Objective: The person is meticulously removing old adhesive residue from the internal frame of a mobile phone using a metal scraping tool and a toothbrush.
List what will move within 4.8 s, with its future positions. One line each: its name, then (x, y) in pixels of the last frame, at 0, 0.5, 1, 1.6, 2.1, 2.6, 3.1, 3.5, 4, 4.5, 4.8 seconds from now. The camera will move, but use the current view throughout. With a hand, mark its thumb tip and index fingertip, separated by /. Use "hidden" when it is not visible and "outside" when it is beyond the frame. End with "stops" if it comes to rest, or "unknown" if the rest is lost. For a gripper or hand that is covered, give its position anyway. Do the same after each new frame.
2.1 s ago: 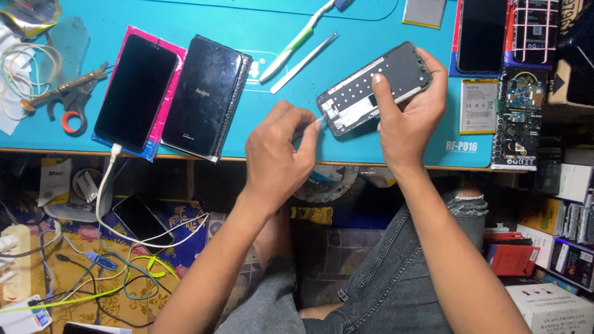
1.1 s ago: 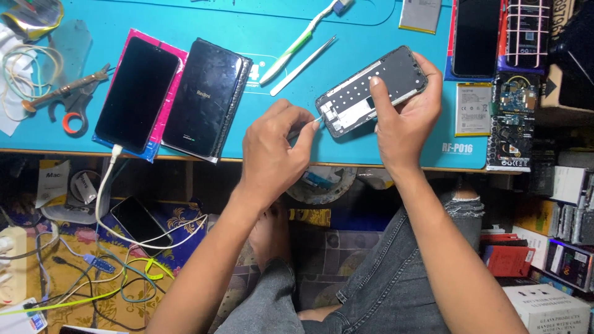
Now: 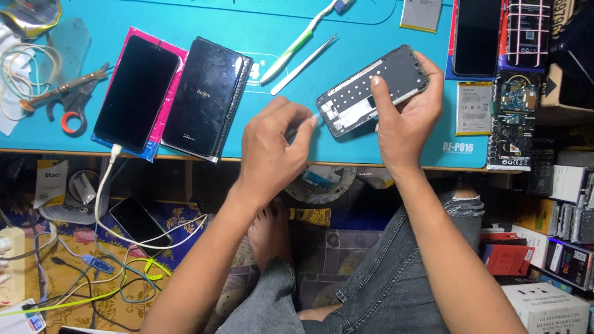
black and silver phone frame: (372, 92) (373, 90) (371, 92) (372, 92) (371, 96) (372, 96) (370, 94) (370, 90) (362, 87) (352, 86) (351, 84)
thin metal scraping tool: (304, 124) (306, 120) (307, 120) (306, 119) (306, 121) (304, 120) (302, 118) (306, 123) (292, 126) (294, 132) (298, 132)
left hand: (310, 122)/(309, 125) (309, 119)/(306, 122) (309, 119)/(307, 122) (308, 118)/(307, 123) (309, 118)/(308, 121) (307, 116)/(306, 120) (308, 115)/(307, 118) (310, 119)/(307, 123) (298, 123)/(298, 125) (300, 130)/(299, 130) (303, 132)/(302, 133)
right hand: (377, 82)/(412, 54) (377, 82)/(413, 54) (377, 85)/(413, 57) (376, 86)/(412, 60) (377, 89)/(420, 75) (376, 90)/(418, 76) (376, 89)/(418, 76) (367, 93)/(416, 56) (358, 99)/(400, 47) (358, 81)/(400, 29) (351, 78)/(388, 31)

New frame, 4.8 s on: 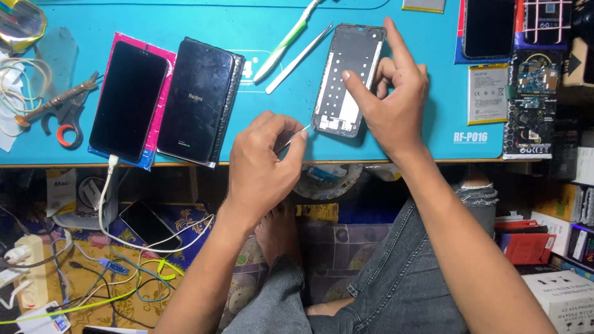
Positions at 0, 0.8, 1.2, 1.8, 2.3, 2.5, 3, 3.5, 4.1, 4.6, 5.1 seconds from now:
thin metal scraping tool: (294, 137) (301, 141) (293, 139) (298, 140) (315, 139) (312, 139) (309, 139) (305, 125) (303, 134) (309, 134) (308, 131)
left hand: (299, 137)/(299, 138) (302, 138)/(300, 139) (301, 136)/(297, 141) (307, 135)/(303, 142) (315, 138)/(310, 140) (314, 137)/(309, 141) (311, 135)/(307, 136) (305, 123)/(304, 124) (305, 141)/(307, 128) stops

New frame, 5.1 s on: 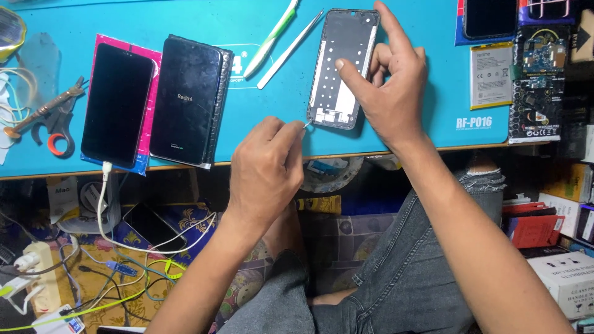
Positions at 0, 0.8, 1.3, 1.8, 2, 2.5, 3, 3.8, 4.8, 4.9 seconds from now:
thin metal scraping tool: (302, 130) (296, 120) (285, 141) (313, 187) (308, 191) (290, 127) (290, 130) (292, 125) stops
left hand: (295, 139)/(298, 130) (292, 127)/(296, 118) (296, 143)/(299, 140) (320, 193)/(322, 186) (317, 195)/(317, 182) (293, 130)/(292, 130) (296, 127)/(293, 133) (297, 122)/(296, 130) (297, 120)/(296, 123) (296, 121)/(295, 118)

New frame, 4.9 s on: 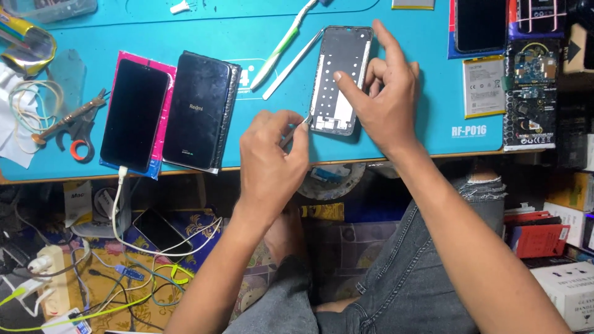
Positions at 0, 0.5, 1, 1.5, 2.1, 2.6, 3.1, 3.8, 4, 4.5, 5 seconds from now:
left hand: (300, 129)/(299, 127) (303, 129)/(300, 135) (305, 121)/(300, 131) stops

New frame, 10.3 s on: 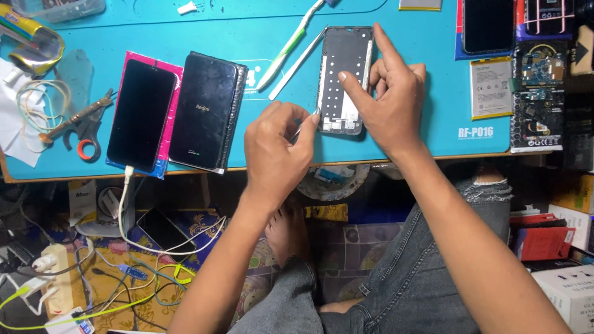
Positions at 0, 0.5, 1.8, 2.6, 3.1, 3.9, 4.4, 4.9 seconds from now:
thin metal scraping tool: (305, 124) (303, 128) (306, 115) (309, 104) (308, 100) (308, 98) (311, 69) (310, 65)
left hand: (310, 120)/(305, 129) (306, 127)/(303, 133) (313, 110)/(306, 120) (314, 101)/(308, 113) (313, 97)/(306, 111) (314, 89)/(308, 104) (315, 66)/(309, 83) (315, 64)/(311, 77)

